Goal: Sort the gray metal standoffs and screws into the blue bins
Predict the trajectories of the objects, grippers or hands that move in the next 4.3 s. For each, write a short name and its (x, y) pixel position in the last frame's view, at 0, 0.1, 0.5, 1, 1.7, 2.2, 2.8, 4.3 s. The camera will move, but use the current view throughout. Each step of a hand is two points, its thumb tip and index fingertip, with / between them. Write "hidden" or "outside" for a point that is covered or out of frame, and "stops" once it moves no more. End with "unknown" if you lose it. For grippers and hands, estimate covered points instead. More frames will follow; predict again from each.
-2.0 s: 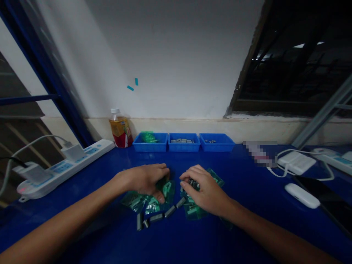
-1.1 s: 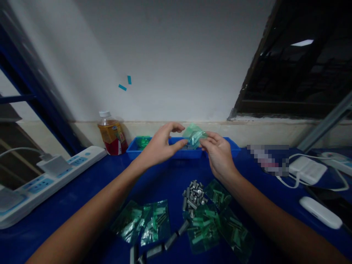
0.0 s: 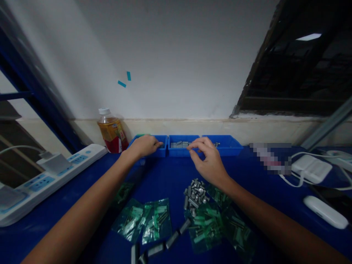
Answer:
green plastic bag of parts: (157, 221) (157, 221) (157, 221) (155, 214) (179, 159) (185, 170) (189, 180) hidden
green plastic bag of parts: (123, 194) (123, 194) (123, 194) (123, 194) (123, 194) (123, 194) (123, 194) (115, 183)
left hand: (162, 144)/(159, 147) (164, 145)/(159, 149) (152, 144)/(152, 140) (153, 146)/(149, 141) (180, 159)/(176, 160) (189, 193)/(190, 185) (173, 191)/(184, 183) (129, 177)/(119, 173)
right hand: (192, 151)/(187, 151) (184, 161)/(179, 161) (156, 238)/(151, 210) (159, 232)/(149, 200) (188, 167)/(179, 168) (196, 178)/(188, 178) (195, 184)/(194, 194) (169, 188)/(161, 181)

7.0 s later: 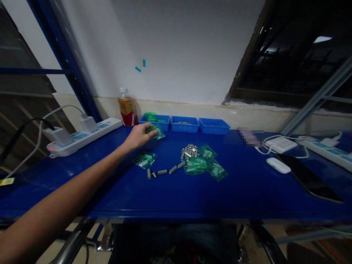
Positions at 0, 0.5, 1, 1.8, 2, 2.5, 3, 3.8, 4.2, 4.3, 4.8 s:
green plastic bag of parts: (156, 132) (152, 137) (161, 127) (162, 112) (162, 119) hidden hidden hidden hidden hidden hidden
green plastic bag of parts: (145, 160) (145, 160) (145, 160) (145, 160) (145, 160) (145, 160) (172, 136) (176, 140) (181, 139) (181, 138) (162, 105)
left hand: (157, 131)/(154, 133) (155, 136)/(152, 137) (157, 131)/(164, 128) (161, 113)/(162, 111) (158, 117)/(162, 116) (150, 153)/(163, 148) (169, 138)/(168, 139) (174, 141)/(173, 138) (179, 150)/(181, 147) (176, 142)/(178, 144) (160, 110)/(161, 108)

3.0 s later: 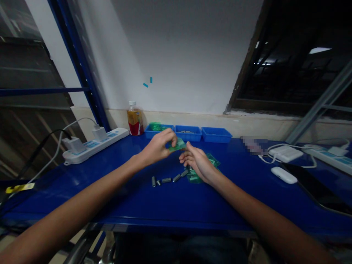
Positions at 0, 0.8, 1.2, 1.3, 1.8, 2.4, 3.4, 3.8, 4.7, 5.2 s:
green plastic bag of parts: (177, 144) (180, 149) (186, 149) (186, 148) (168, 116) hidden hidden hidden hidden hidden
left hand: (174, 147)/(173, 148) (178, 149)/(178, 147) (183, 158)/(185, 156) (181, 151)/(182, 153) (165, 121)/(166, 118) (176, 135)/(175, 130) (180, 153)/(184, 153) (182, 154)/(185, 154) (191, 164)/(194, 166) (190, 166)/(190, 166)
right hand: (184, 146)/(180, 153) (186, 151)/(183, 152) (189, 147)/(188, 150) (189, 149)/(185, 148) (181, 157)/(177, 153) (191, 157)/(189, 153) (195, 166)/(192, 158) (191, 152)/(191, 149) (212, 132)/(216, 132) (191, 154)/(193, 156)

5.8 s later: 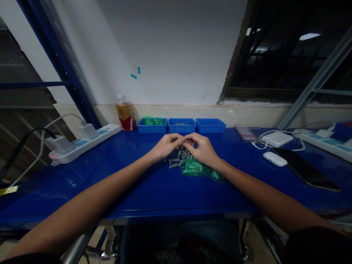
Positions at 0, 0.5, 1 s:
small metal fastener: (184, 140) (186, 136) (195, 125)
right hand: (183, 144)/(182, 142) (186, 136)/(189, 143) (198, 125)/(196, 128)

